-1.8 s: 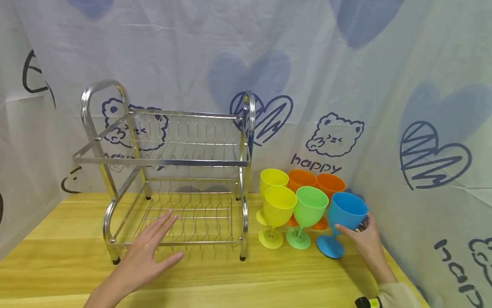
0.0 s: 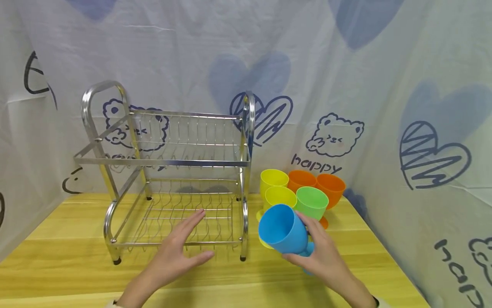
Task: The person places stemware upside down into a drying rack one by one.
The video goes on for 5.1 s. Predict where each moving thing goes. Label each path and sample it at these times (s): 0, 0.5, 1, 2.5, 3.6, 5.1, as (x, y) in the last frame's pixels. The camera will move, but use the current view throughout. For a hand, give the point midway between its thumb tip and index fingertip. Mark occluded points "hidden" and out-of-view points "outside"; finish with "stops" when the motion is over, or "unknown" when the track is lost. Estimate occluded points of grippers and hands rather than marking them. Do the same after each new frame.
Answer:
blue plastic goblet: (286, 235) (264, 240) (250, 249) (245, 224) (252, 226) (276, 200)
left hand: (211, 227) (231, 234) (238, 239) (212, 218) (218, 219) (106, 141)
right hand: (285, 228) (262, 236) (244, 244) (261, 226) (254, 217) (277, 192)

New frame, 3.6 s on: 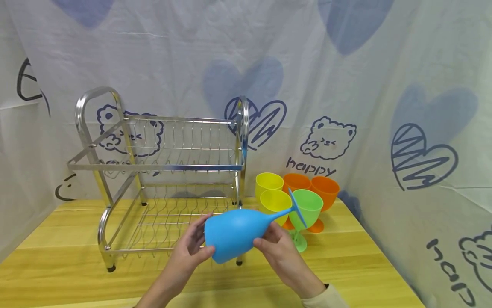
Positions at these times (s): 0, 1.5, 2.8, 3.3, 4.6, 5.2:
blue plastic goblet: (248, 229) (270, 202) (185, 113) (153, 109) (127, 133) (130, 134)
left hand: (214, 222) (100, 146) (101, 149) stops
right hand: (250, 220) (271, 194) (190, 112) (159, 106) (131, 131) (136, 138)

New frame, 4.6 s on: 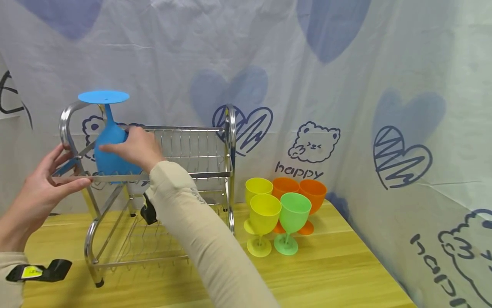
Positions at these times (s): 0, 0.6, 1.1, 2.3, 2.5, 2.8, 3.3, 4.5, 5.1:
left hand: (85, 162) (84, 161) (85, 162) (63, 185) (73, 190) (96, 201) (140, 223) (179, 239) (188, 230)
right hand: (117, 140) (123, 147) (123, 125) (240, 143) (259, 152) (276, 167) (291, 188) (294, 212) (300, 211)

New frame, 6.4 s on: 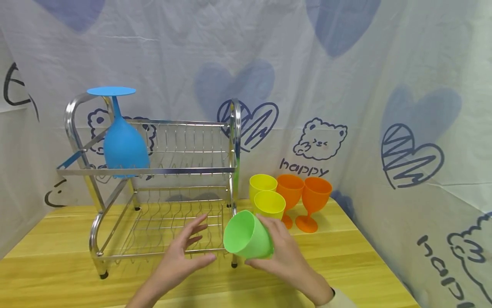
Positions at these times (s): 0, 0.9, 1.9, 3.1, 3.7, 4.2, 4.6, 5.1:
green plastic goblet: (251, 239) (235, 249) (235, 228) (252, 223) (266, 215) (271, 209) (275, 197) (269, 166)
left hand: (213, 229) (223, 238) (203, 224) (199, 212) (103, 177) (63, 160) (75, 155) (84, 155)
right hand: (249, 235) (227, 245) (253, 229) (252, 217) (263, 212) (267, 205) (271, 193) (265, 165)

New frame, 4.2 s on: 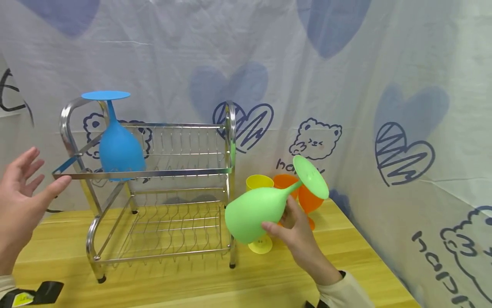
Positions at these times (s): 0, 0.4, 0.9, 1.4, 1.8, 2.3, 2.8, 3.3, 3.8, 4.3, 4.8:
green plastic goblet: (266, 208) (270, 197) (262, 166) (230, 135) (212, 119) (179, 117) (162, 126) (159, 136) stops
left hand: (59, 164) (70, 159) (80, 159) (83, 159) (83, 158) (82, 159) (82, 160) (81, 161) (82, 162) (82, 164) (77, 184)
right hand: (263, 205) (267, 193) (259, 166) (231, 136) (211, 122) (183, 120) (165, 129) (162, 138) (163, 150) (166, 128) (209, 121)

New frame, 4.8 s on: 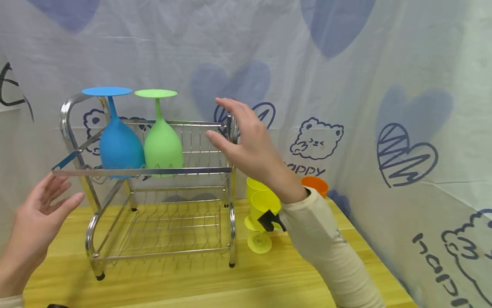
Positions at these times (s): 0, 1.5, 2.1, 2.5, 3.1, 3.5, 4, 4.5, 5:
yellow plastic goblet: (262, 213) (262, 213) (265, 219) (264, 223) (260, 227) (255, 233) (254, 240) (253, 244) (251, 232)
left hand: (77, 181) (155, 219) (160, 221) (174, 216) (205, 216) (223, 219) (239, 229) (236, 231) (224, 221)
right hand: (211, 119) (271, 207) (268, 212) (265, 215) (257, 222) (253, 226) (247, 233) (244, 235) (253, 236)

